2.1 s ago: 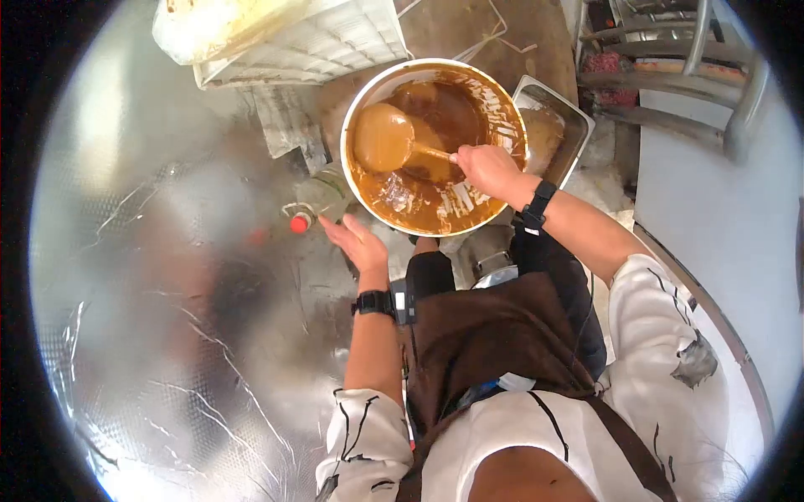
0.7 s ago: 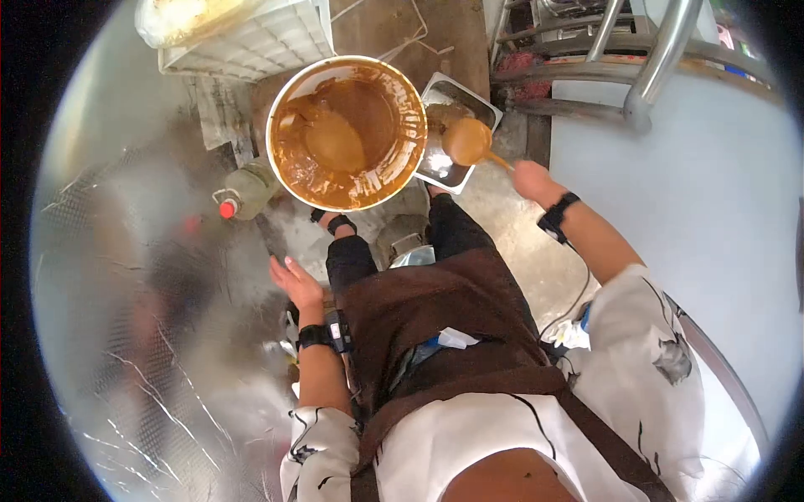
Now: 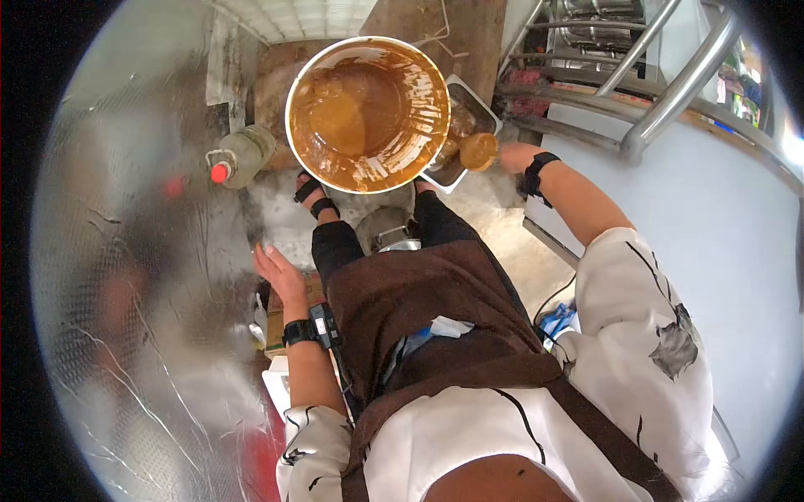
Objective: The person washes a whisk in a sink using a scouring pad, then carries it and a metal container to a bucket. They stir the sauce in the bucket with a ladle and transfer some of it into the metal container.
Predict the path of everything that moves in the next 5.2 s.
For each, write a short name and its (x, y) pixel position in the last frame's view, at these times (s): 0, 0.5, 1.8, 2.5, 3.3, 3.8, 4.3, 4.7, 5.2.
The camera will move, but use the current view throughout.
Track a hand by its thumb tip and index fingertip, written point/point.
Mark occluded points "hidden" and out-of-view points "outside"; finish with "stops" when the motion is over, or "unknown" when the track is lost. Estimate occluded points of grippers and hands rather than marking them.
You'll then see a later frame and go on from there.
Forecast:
sauce-coated metal ladle: (481, 152) (490, 153) (485, 151) (504, 151) (527, 173) (452, 122) (377, 89) (366, 84) (350, 88)
left hand: (272, 246)/(257, 245) (264, 257)/(252, 254) (260, 267)/(251, 262) (278, 249)/(266, 245) (327, 210)/(304, 202) (294, 158)/(275, 159) (284, 117)/(270, 117) (285, 114)/(278, 113) (287, 116)/(277, 112)
right hand: (508, 162)/(504, 159) (519, 157)/(514, 154) (514, 155)/(510, 152) (527, 169)/(526, 167) (570, 228)/(568, 238) (535, 190)/(537, 198) (401, 107)/(408, 110) (376, 91)/(382, 94) (363, 91)/(367, 92)

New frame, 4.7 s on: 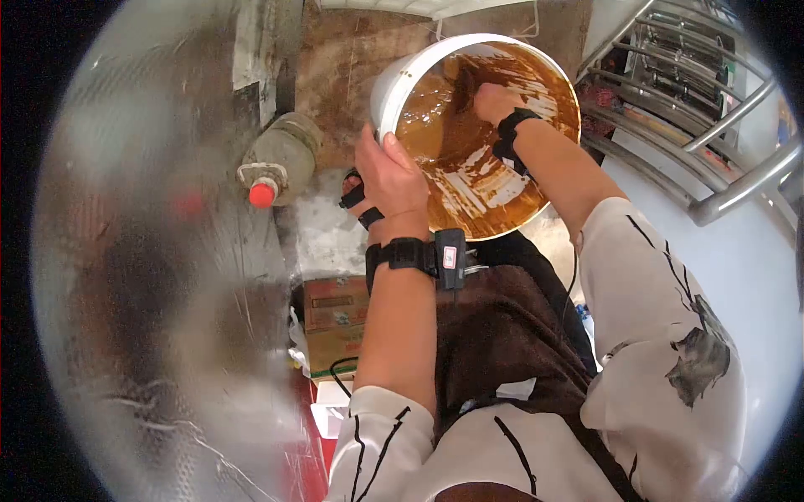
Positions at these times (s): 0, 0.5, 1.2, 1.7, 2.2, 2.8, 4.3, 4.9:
sauce-coated metal ladle: (466, 88) (446, 90) (439, 80) (444, 90) (482, 107) (565, 161) (650, 255) (588, 192)
white bucket of brown sauce: (475, 136) (477, 134) (480, 136) (480, 138) (491, 140) stops
left hand: (390, 135)/(370, 126) (392, 136)/(367, 122) (396, 135)/(368, 127) (396, 138)/(365, 128) (409, 170)/(359, 160) (454, 280)/(412, 264) (457, 319)/(420, 301) (411, 327)/(383, 312)
right hand: (481, 101)/(484, 104) (466, 99)/(467, 100) (452, 109)/(451, 110) (492, 135)/(491, 139) (532, 168)/(533, 172) (601, 221)/(597, 221) (666, 301)/(659, 295) (610, 227)/(607, 224)

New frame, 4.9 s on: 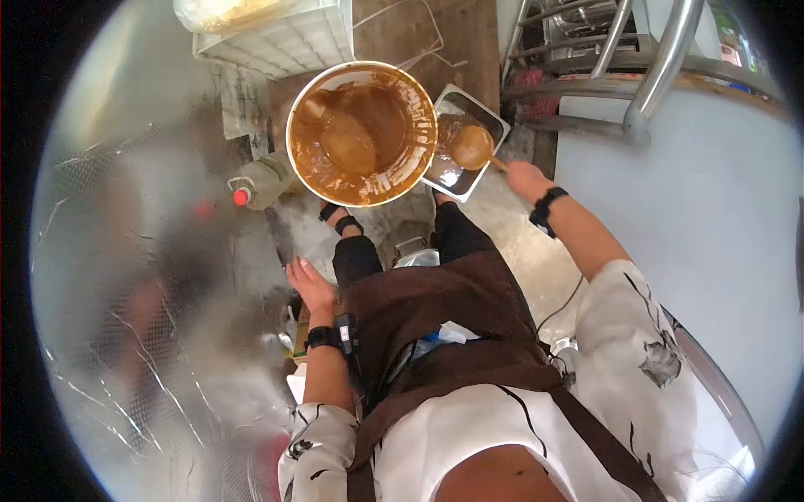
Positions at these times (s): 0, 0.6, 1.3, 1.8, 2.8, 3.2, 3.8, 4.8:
sauce-coated metal ladle: (475, 149) (464, 162) (460, 167) (455, 167) (461, 163) stops
left hand: (306, 261)/(297, 258) (296, 275)/(288, 271) (291, 288)/(285, 282) (285, 289)/(283, 284) (292, 287)/(287, 282) unknown
right hand: (512, 174)/(513, 175) (495, 168)/(495, 166) (492, 162)/(491, 160) (483, 156)/(487, 155) (487, 150)/(488, 146) stops

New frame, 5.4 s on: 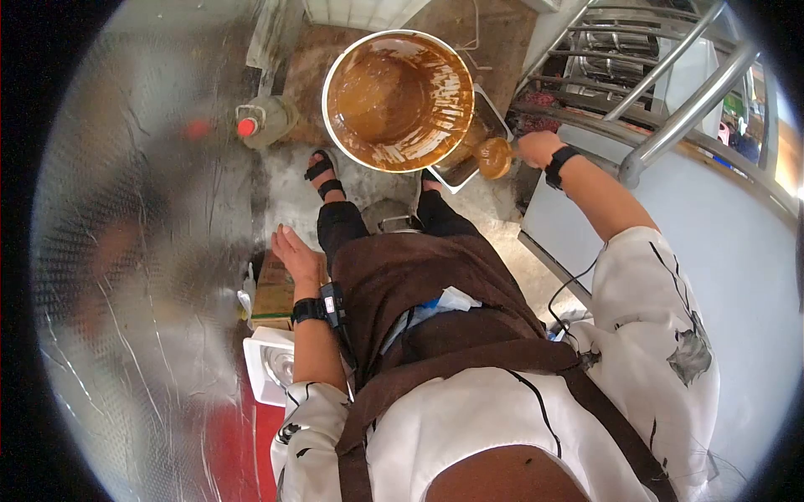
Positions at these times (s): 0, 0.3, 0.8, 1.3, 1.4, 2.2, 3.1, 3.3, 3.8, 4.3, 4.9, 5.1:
sauce-coated metal ladle: (495, 157) (507, 160) (522, 172) (567, 195) (572, 196) (480, 115) (366, 71) (374, 72) (413, 102) (501, 171) (496, 148) (493, 145)
left hand: (291, 229)/(281, 225) (296, 222)/(285, 217) (321, 199)/(307, 197) (348, 178)/(332, 172) (350, 177)/(332, 170) (325, 154)/(310, 150) (323, 83)/(309, 84) (324, 86)/(309, 85) (328, 128)/(310, 126) (375, 169)/(355, 161) (324, 196)/(312, 192) (309, 206)/(299, 201)
right hand: (532, 157)/(532, 155) (553, 182)/(553, 182) (563, 224)/(566, 227) (595, 265)/(593, 271) (596, 268)/(595, 273) (537, 205)/(539, 215) (387, 106)/(394, 110) (407, 117)/(413, 116) (473, 173)/(475, 171) (548, 257)/(548, 256) (513, 188)/(511, 186) (514, 189)/(513, 186)

